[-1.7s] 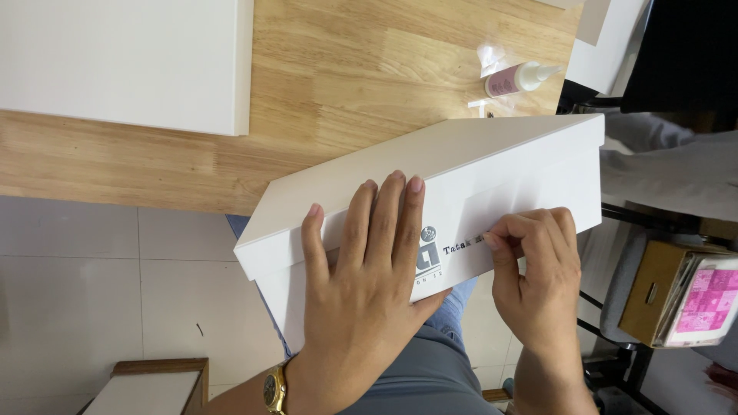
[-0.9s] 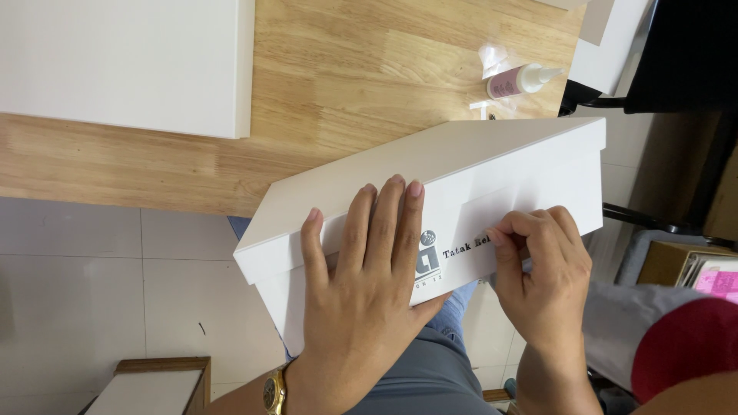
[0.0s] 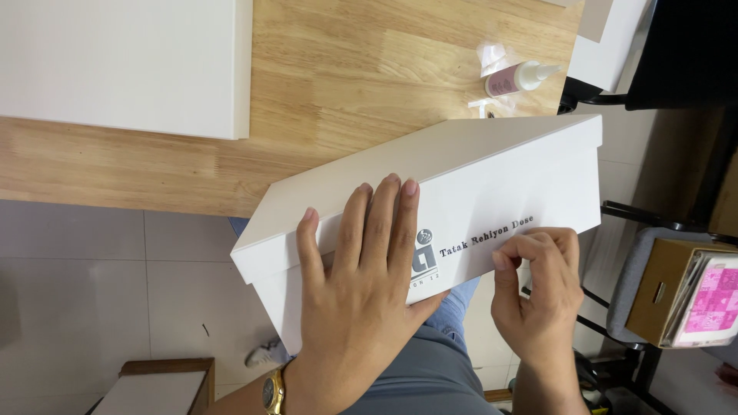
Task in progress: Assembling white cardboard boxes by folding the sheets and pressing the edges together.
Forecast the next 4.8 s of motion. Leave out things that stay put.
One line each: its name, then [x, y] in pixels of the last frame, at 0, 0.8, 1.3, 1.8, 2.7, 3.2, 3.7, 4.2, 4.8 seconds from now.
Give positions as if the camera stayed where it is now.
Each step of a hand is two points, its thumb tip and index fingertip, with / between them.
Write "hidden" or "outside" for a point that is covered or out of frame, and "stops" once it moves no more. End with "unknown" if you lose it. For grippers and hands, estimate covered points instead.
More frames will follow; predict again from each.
right hand: [506, 248]/[505, 257] [501, 262]/[496, 272] [500, 265]/[497, 272] [500, 266]/[497, 271] [500, 271]/[500, 273] [504, 271]/[504, 272] [509, 262]/[479, 264] [484, 265]/[476, 257] [489, 253]/[495, 250]

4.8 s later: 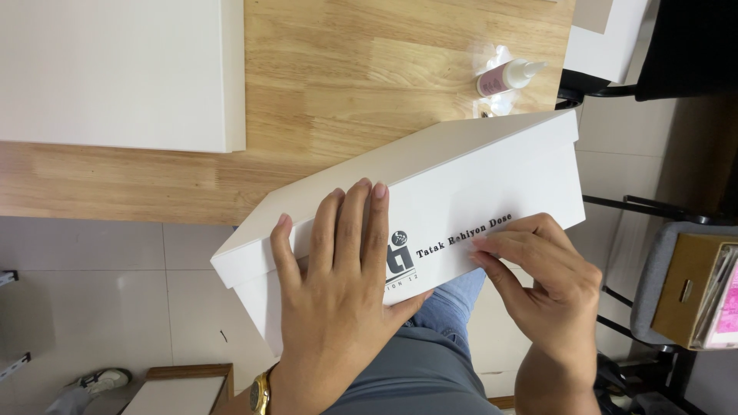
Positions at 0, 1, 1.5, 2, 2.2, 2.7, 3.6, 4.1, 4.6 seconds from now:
right hand: [471, 251]/[476, 248] [482, 249]/[495, 258] [484, 249]/[495, 262] [485, 251]/[496, 261] [484, 251]/[495, 260] [487, 251]/[496, 263] [489, 257]/[499, 270] [490, 257]/[502, 272] [490, 258]/[504, 274]

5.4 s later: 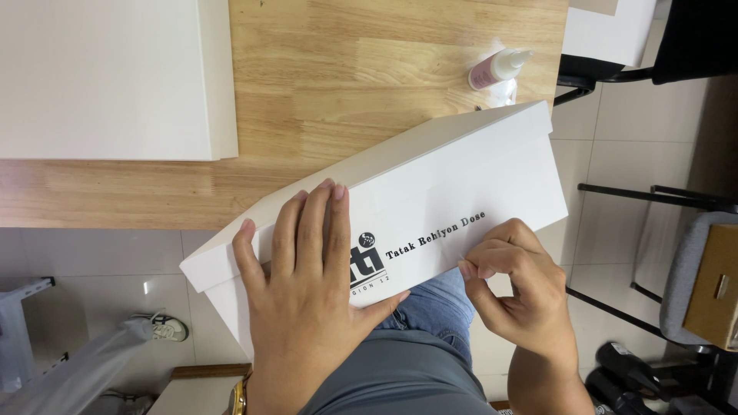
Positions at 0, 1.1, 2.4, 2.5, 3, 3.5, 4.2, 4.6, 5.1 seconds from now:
white cardboard box with printed logo: [381, 216] [381, 215] [381, 215] [381, 214] [380, 213] [381, 212] [385, 213] [372, 246] [357, 251]
clear sticker transfer film: [462, 235] [464, 236] [465, 235] [465, 234] [467, 234] [468, 235] [474, 238] [455, 270] [441, 272]
left hand: [404, 282]/[336, 191] [403, 283]/[338, 190] [405, 280]/[337, 188] [403, 282]/[337, 189] [402, 282]/[337, 188] [403, 280]/[337, 187] [404, 278]/[343, 185] [376, 298]/[345, 217] [389, 316]/[351, 217]
right hand: [468, 260]/[483, 279] [466, 261]/[485, 280] [469, 262]/[488, 281] [469, 262]/[488, 281] [470, 262]/[488, 280] [473, 263]/[491, 282] [480, 264]/[499, 281] [470, 304]/[447, 289] [456, 298]/[435, 288]

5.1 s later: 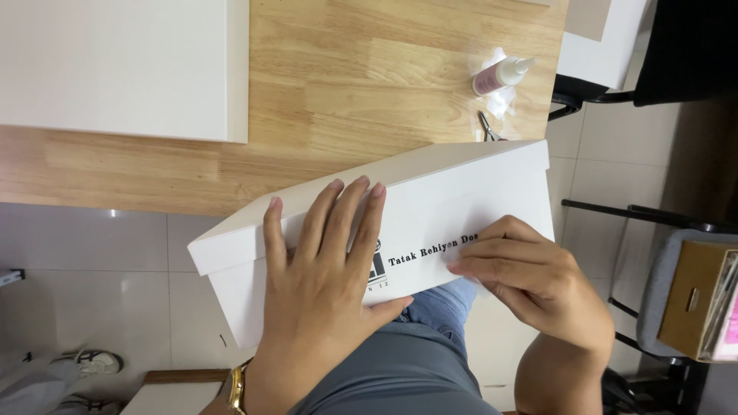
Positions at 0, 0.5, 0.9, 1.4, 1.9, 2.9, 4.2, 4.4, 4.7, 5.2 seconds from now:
clear sticker transfer film: [461, 250] [461, 251] [466, 265] [469, 251] [469, 252] [477, 249] [463, 250] [464, 251] [466, 249] [463, 245]
left hand: [403, 297]/[379, 191] [403, 292]/[378, 191] [445, 258]/[450, 246] [447, 248]/[442, 256] [441, 255]/[440, 249] [443, 248]/[442, 258] [448, 263]/[449, 244] [447, 256]/[447, 246] [436, 249]/[444, 251] [434, 281]/[446, 215]
right hand: [475, 276]/[455, 266] [457, 269]/[463, 254] [477, 287]/[470, 283] [477, 266]/[471, 268] [477, 265]/[475, 257] [498, 255]/[487, 245] [452, 275]/[453, 236] [464, 285]/[453, 239] [466, 264]/[468, 240] [472, 250]/[465, 258]

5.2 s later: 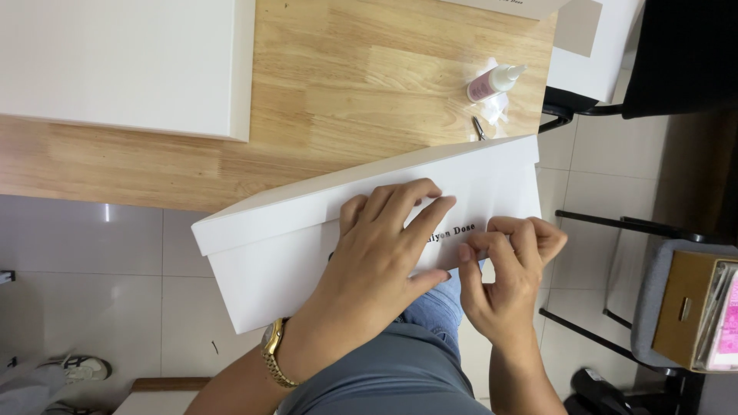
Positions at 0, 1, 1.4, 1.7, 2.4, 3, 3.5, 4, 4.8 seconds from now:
left hand: [435, 274]/[448, 206] [456, 252]/[437, 166] [454, 255]/[437, 166] [453, 255]/[438, 166] [450, 257]/[437, 167] [449, 256]/[437, 168] [456, 260]/[436, 166] stops
right hand: [473, 243]/[466, 251] [475, 252]/[469, 264] [475, 253]/[470, 265] [476, 253]/[471, 265] [477, 255]/[473, 265] [477, 255]/[473, 266] [480, 257]/[475, 267] stops

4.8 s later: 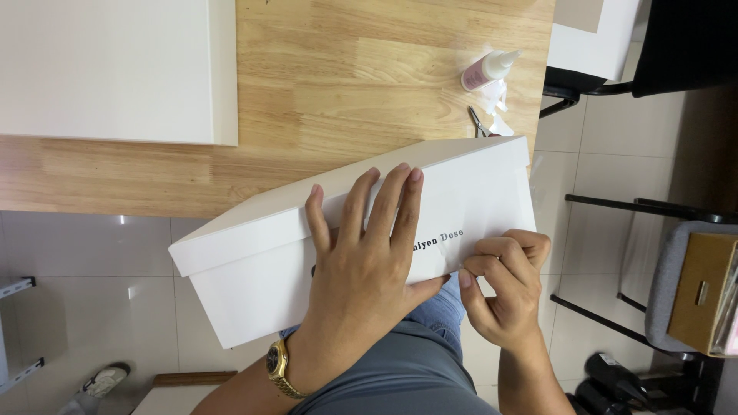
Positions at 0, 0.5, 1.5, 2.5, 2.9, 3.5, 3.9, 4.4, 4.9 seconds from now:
right hand: [468, 267]/[467, 276] [467, 269]/[468, 278] [468, 272]/[470, 282] [472, 277]/[472, 286] [472, 276]/[475, 288] [474, 279]/[475, 289] [476, 280]/[477, 291] [480, 284]/[481, 293] [481, 287]/[482, 297]

